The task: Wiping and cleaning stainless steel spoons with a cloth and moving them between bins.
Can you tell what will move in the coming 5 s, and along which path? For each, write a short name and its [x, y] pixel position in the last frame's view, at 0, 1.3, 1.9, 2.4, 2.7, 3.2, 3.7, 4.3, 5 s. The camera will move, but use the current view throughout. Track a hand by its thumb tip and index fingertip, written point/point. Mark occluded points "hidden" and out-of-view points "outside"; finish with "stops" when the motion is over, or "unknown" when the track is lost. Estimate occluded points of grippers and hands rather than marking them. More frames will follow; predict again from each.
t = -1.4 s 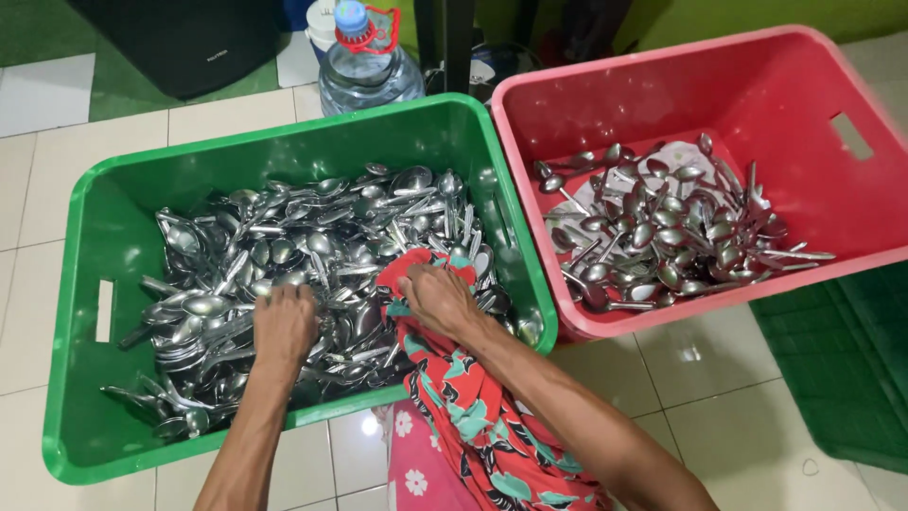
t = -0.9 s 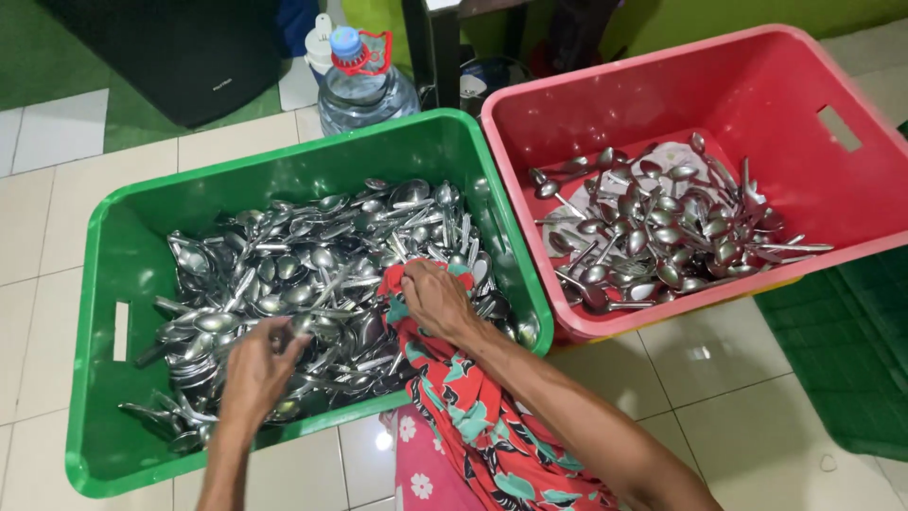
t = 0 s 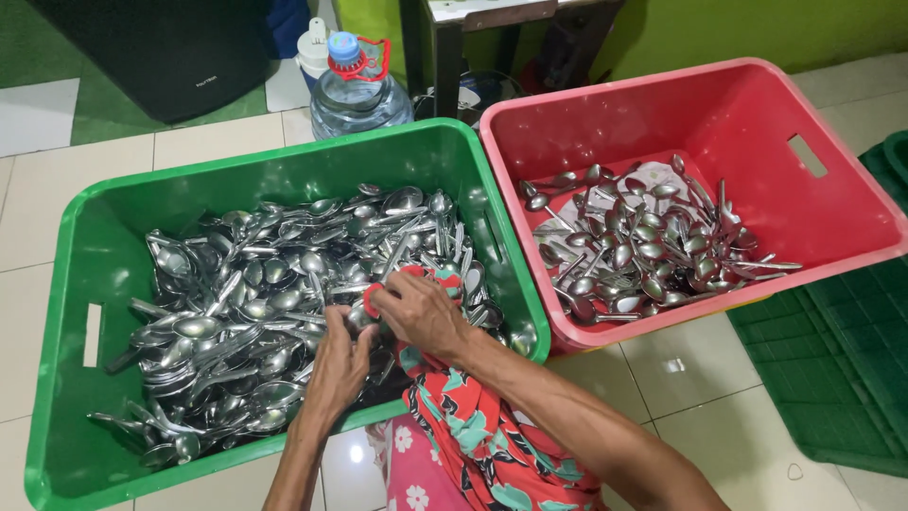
red floral cloth: [472, 419] [468, 418] [460, 392] [459, 387] [471, 408] [462, 392] [459, 390] [452, 394] [477, 427]
stainless steel spoon: [363, 311] [366, 324] [370, 302] [373, 315] [381, 288] [396, 244] [391, 240] [282, 263] [338, 271]
left hand: [372, 328]/[356, 315] [350, 320]/[370, 334] [354, 320]/[377, 329] [356, 321]/[353, 337] [358, 318]/[364, 322] [399, 338]/[384, 361] [337, 295]/[349, 291] [290, 279]/[307, 282] [382, 307]/[397, 321]
right hand: [375, 300]/[385, 302] [363, 307]/[370, 310] [430, 233]/[433, 234] [411, 253]/[409, 238] [388, 323]/[367, 302] [399, 278]/[393, 271] [397, 281]/[397, 259] [420, 250]/[410, 237] [390, 272]/[398, 276]

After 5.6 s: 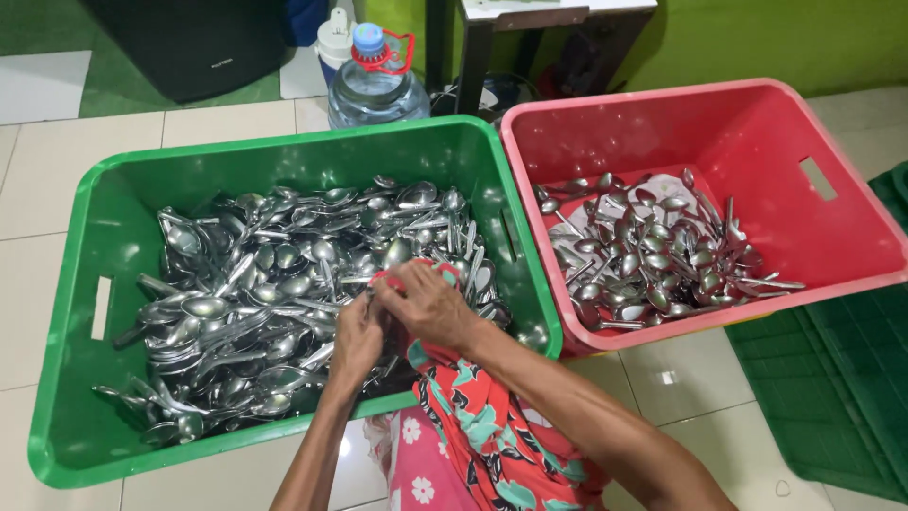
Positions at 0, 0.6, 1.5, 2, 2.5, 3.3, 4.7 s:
red floral cloth: [480, 419] [480, 413] [475, 417] [469, 415] [460, 399] [463, 372] [465, 398]
stainless steel spoon: [389, 270] [391, 288] [356, 268] [338, 257] hidden hidden hidden
left hand: [378, 300]/[391, 314] [382, 302]/[397, 318] [387, 300]/[395, 304] [355, 279]/[355, 267] [364, 243]/[369, 232] [357, 254]/[362, 246] [395, 300]/[396, 315]
right hand: [382, 288]/[377, 283] [397, 276]/[399, 272] [403, 268]/[402, 270] [406, 311]/[401, 299] [434, 296]/[421, 269] [442, 238]/[448, 233] [422, 248]/[420, 230]

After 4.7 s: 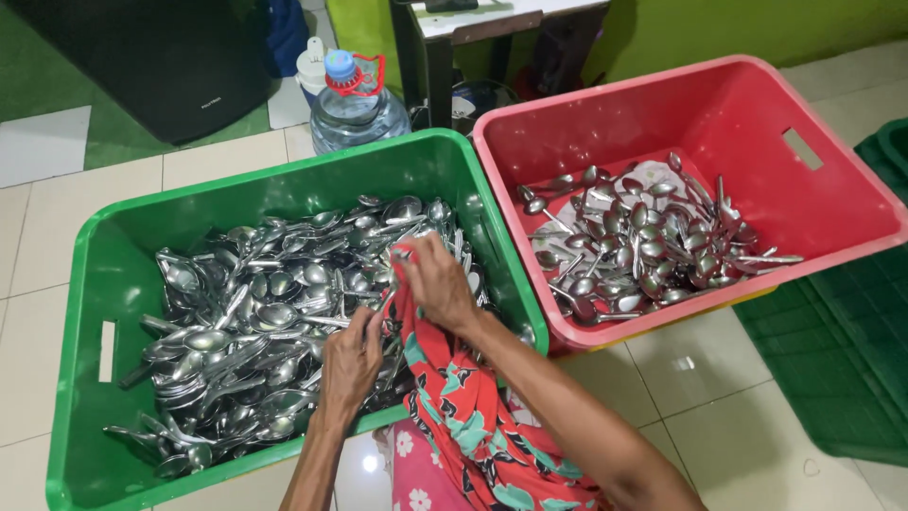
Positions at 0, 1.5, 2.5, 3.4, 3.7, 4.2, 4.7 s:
red floral cloth: [457, 405] [455, 406] [454, 384] [464, 399] [466, 410] [464, 381] [463, 392]
stainless steel spoon: [383, 308] [377, 305] [389, 284] [341, 273] [380, 290] [376, 288] [372, 286]
left hand: [379, 314]/[382, 329] [373, 317]/[380, 325] [372, 319]/[377, 320] [368, 290]/[380, 297] [371, 315]/[387, 296] [373, 321]/[381, 306] [351, 328]/[343, 303]
right hand: [401, 260]/[399, 243] [401, 266]/[401, 257] [427, 250]/[427, 237] [387, 300]/[392, 286] [387, 298]/[373, 290] [452, 243]/[454, 222] [431, 250]/[427, 237]

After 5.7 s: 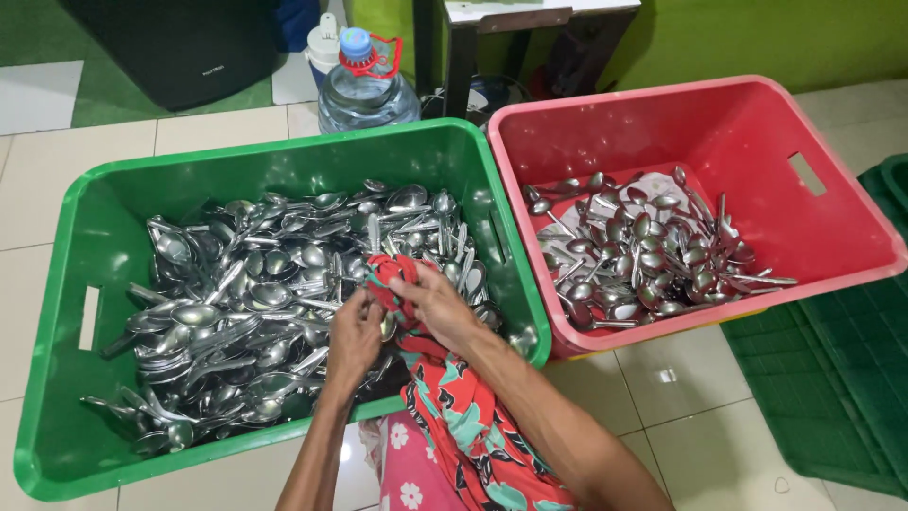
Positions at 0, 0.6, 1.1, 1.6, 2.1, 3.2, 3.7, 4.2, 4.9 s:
red floral cloth: [457, 409] [462, 401] [464, 404] [456, 386] [460, 396] [460, 407] [457, 399] [451, 392] [474, 412]
stainless steel spoon: [383, 312] [362, 300] [343, 289] [418, 202] [411, 213] [387, 280] [397, 272] [379, 297] [469, 248]
left hand: [378, 304]/[388, 309] [368, 317]/[375, 317] [363, 288]/[360, 289] [428, 317]/[423, 303] [402, 286]/[370, 255] [378, 292]/[389, 284] [377, 301]/[387, 298] [383, 303]/[377, 288] [470, 248]/[473, 233]
right hand: [393, 284]/[393, 273] [399, 269]/[395, 255] [394, 318]/[409, 308] [431, 240]/[426, 233] [421, 255]/[421, 252] [403, 270]/[399, 255] [425, 252]/[424, 247] [442, 276]/[446, 276] [433, 329]/[437, 308]

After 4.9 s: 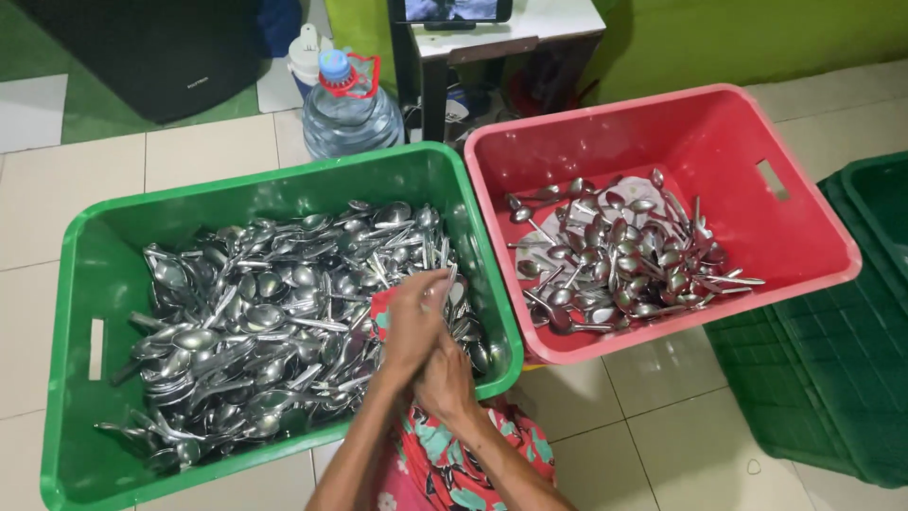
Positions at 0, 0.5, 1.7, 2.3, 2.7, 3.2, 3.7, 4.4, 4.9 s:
red floral cloth: [457, 440] [428, 410] [457, 424] [452, 437] [451, 440] [451, 433] [457, 437] [451, 426] [455, 439]
stainless steel spoon: hidden [302, 282] [371, 306] [383, 323] [385, 324] [376, 338] [343, 317] [384, 321] [375, 334]
left hand: [444, 289]/[447, 273] [320, 303]/[320, 296] [366, 334]/[381, 339] [373, 343]/[387, 364] [374, 345]/[389, 363] [360, 334]/[374, 351] [355, 336]/[364, 331] [375, 347]/[384, 334] [387, 342]/[384, 329]
right hand: [415, 363]/[419, 342] [412, 344]/[412, 333] [412, 296]/[411, 282] [402, 300]/[398, 293] [396, 301]/[394, 291] [399, 325]/[398, 307] [400, 310]/[407, 307] [414, 288]/[409, 275] [380, 320]/[370, 311]

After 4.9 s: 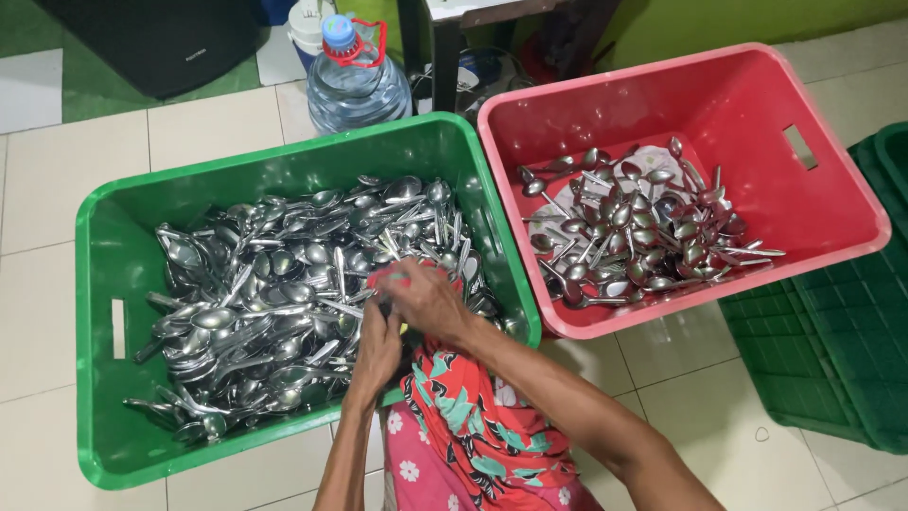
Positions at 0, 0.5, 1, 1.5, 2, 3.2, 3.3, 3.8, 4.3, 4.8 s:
red floral cloth: [465, 405] [466, 401] [466, 391] [468, 395] [470, 406] [463, 377] [464, 390] [462, 395] [464, 397] [457, 379]
stainless steel spoon: [384, 304] [385, 303] [362, 292] [363, 275] [407, 262] [376, 280] [378, 280] [385, 280] [376, 275] [379, 287]
left hand: [396, 311]/[393, 299] [394, 326]/[386, 301] [352, 296]/[371, 287] [344, 281]/[359, 261] [406, 277]/[419, 264] [388, 300]/[391, 298] [389, 290]/[392, 290] [368, 283]/[385, 279] [354, 279]/[371, 266] [387, 278]/[387, 272]
right hand: [389, 290]/[379, 281] [388, 290]/[374, 285] [405, 273]/[406, 255] [378, 324]/[376, 301] [412, 273]/[414, 266] [422, 253]/[423, 234] [412, 264]/[411, 246] [403, 269]/[399, 260] [393, 320]/[381, 321] [441, 243]/[436, 231]

